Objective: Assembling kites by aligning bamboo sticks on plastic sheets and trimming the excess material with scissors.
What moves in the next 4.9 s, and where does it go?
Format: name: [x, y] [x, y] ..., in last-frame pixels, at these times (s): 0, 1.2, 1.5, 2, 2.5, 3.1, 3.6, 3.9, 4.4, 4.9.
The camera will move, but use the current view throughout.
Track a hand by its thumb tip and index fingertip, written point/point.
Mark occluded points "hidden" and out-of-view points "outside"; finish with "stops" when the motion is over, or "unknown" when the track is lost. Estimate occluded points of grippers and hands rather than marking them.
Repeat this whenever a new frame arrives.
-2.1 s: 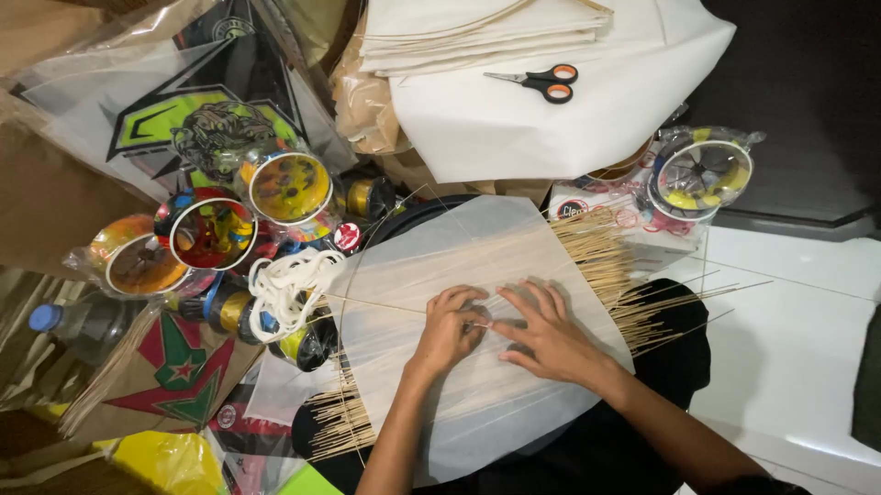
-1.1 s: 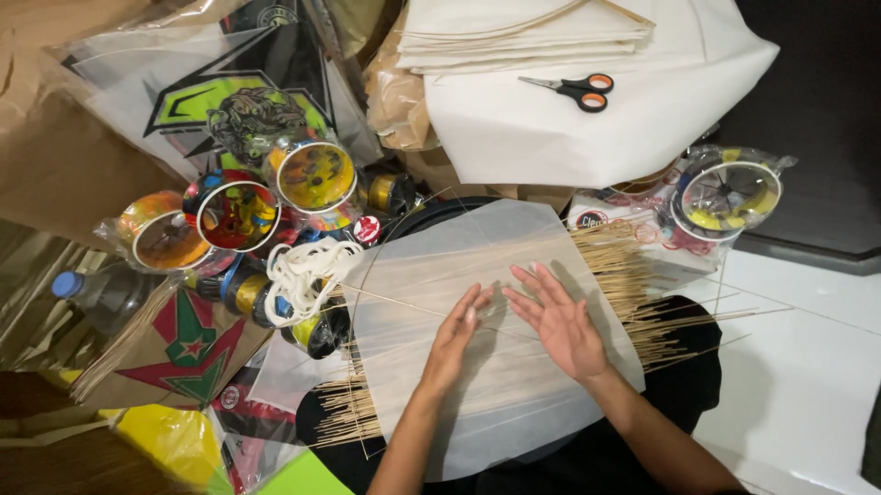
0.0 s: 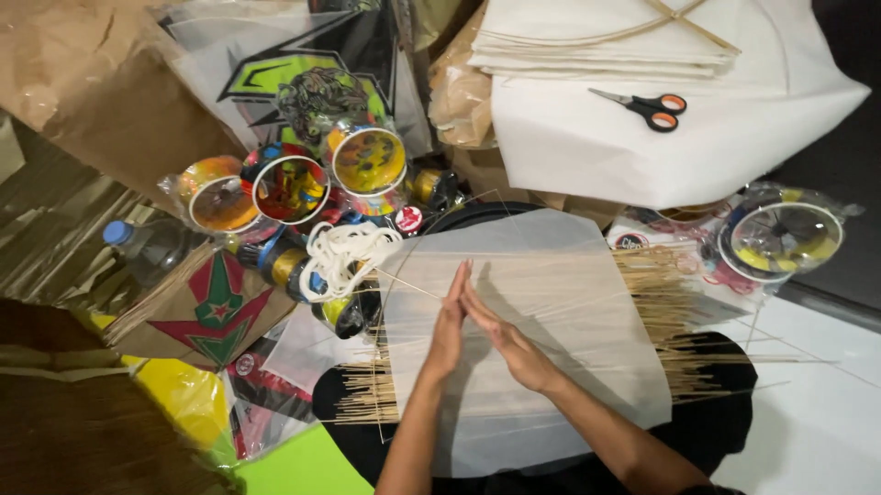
crossed bamboo kite frame: [485, 318] [487, 314] [490, 318] [494, 326] [490, 320] [490, 291] [537, 306] [503, 244] [522, 309] [532, 333]
left hand: [448, 298]/[461, 262] [372, 279]/[373, 281] [388, 293]/[382, 290] [382, 301]/[383, 297] [384, 294]/[385, 290] [405, 261]/[402, 259] [417, 241]/[412, 237] [428, 253]/[418, 235] [275, 293]/[302, 269] [410, 348]/[404, 329]
right hand: [488, 317]/[455, 300] [590, 290]/[591, 287] [596, 287]/[593, 314] [608, 295]/[607, 301] [608, 295]/[600, 293] [512, 287]/[502, 287] [435, 275]/[428, 265] [434, 266]/[428, 258] [496, 216]/[492, 214] [488, 247]/[492, 248]

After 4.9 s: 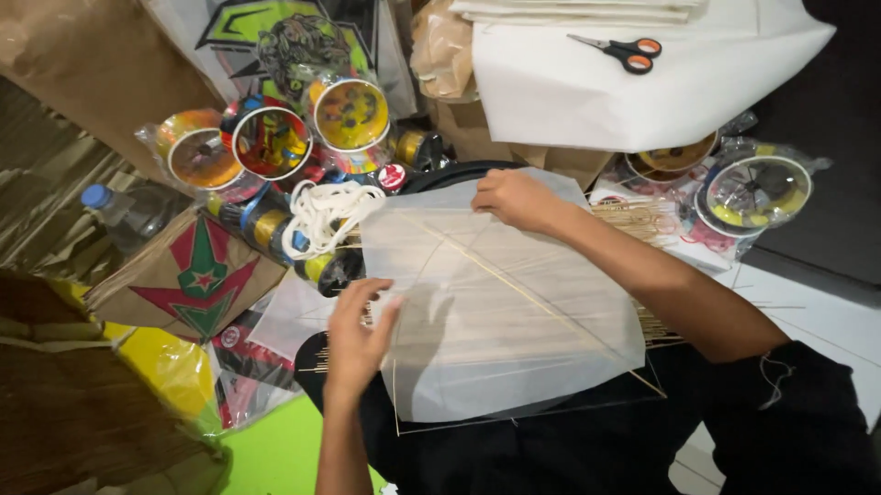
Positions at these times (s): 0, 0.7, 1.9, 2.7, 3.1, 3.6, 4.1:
left hand: [400, 302]/[394, 284] [424, 306]/[421, 300] [414, 296]/[416, 293] stops
right hand: [476, 207]/[480, 208] [466, 215]/[473, 221] [471, 213]/[468, 222] [468, 210]/[471, 217] stops

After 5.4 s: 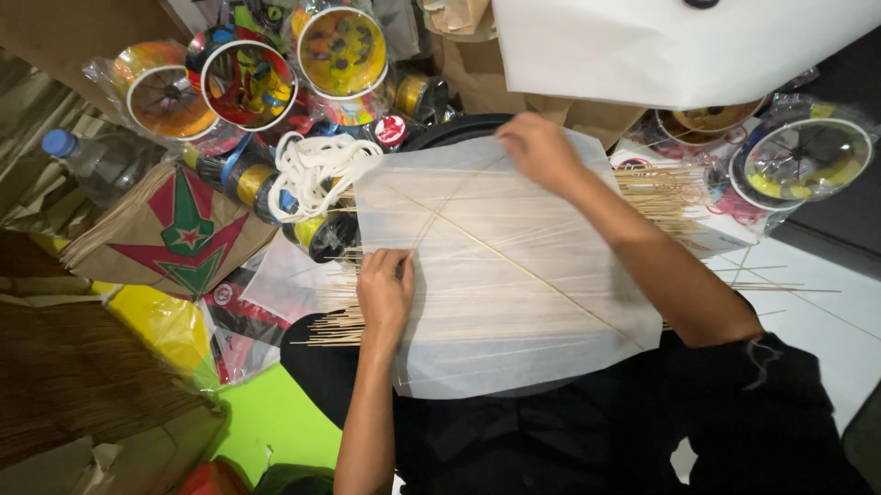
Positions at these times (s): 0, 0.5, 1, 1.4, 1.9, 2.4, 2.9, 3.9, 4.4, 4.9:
right hand: [506, 141]/[498, 141] [582, 127]/[587, 133] [584, 134]/[580, 115] [590, 133]/[589, 121] [578, 136]/[579, 128] [530, 223]/[525, 217] [568, 222]/[564, 215] [474, 169]/[476, 174] stops

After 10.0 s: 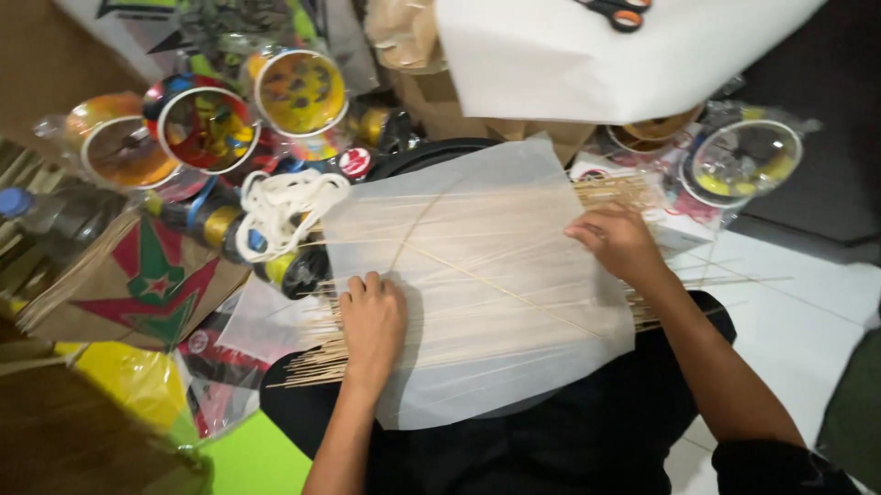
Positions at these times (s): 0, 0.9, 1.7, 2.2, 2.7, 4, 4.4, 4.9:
crossed bamboo kite frame: [491, 286] [508, 276] stops
translucent plastic kite sheet: [474, 282] [474, 282] [483, 275] [484, 275] [488, 276] [490, 276] [489, 275] [495, 279]
left hand: [394, 291]/[388, 296] [555, 333]/[559, 288] [605, 382]/[609, 323] [606, 384]/[610, 324] [606, 389]/[611, 324] [589, 388]/[582, 311] stops
right hand: [569, 233]/[574, 230] [676, 327]/[682, 324] [653, 344]/[666, 345] [642, 347]/[660, 340] [634, 343]/[656, 338] [631, 341]/[658, 335] [625, 339]/[653, 331] [584, 352]/[590, 312]

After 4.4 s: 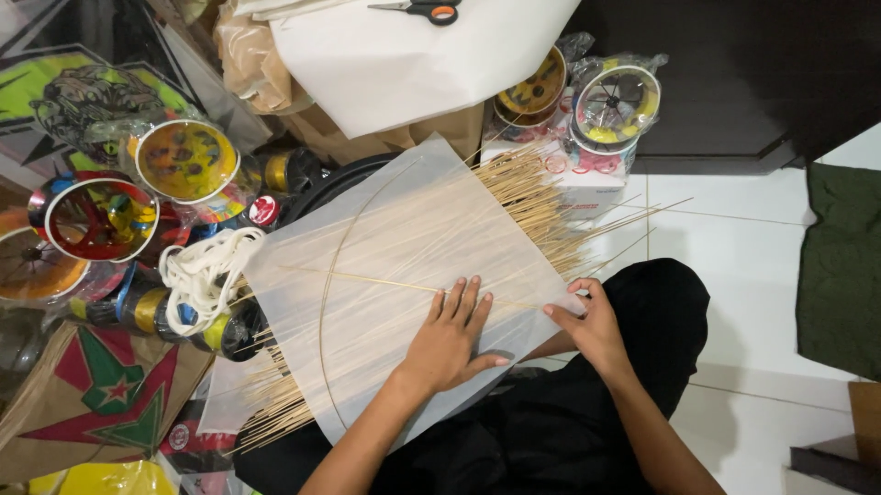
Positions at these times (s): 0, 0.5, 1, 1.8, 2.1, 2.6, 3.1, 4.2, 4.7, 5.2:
crossed bamboo kite frame: [418, 287] [419, 287] [419, 288] [421, 293] [419, 293] [418, 294] [416, 293] [401, 291] stops
left hand: [508, 362]/[488, 295] [511, 363]/[492, 295] [508, 364]/[484, 294] [465, 348]/[433, 290] [459, 348]/[428, 292] [456, 348]/[428, 294] [405, 322]/[366, 279] [258, 306]/[232, 299] [263, 313]/[229, 298] [250, 313]/[224, 295]
right hand: [543, 309]/[567, 292] [506, 333]/[501, 295] [504, 336]/[496, 302] [459, 334]/[454, 298] [453, 327]/[447, 297] [476, 298]/[467, 277] [449, 319]/[441, 297] [334, 290]/[326, 283] stops

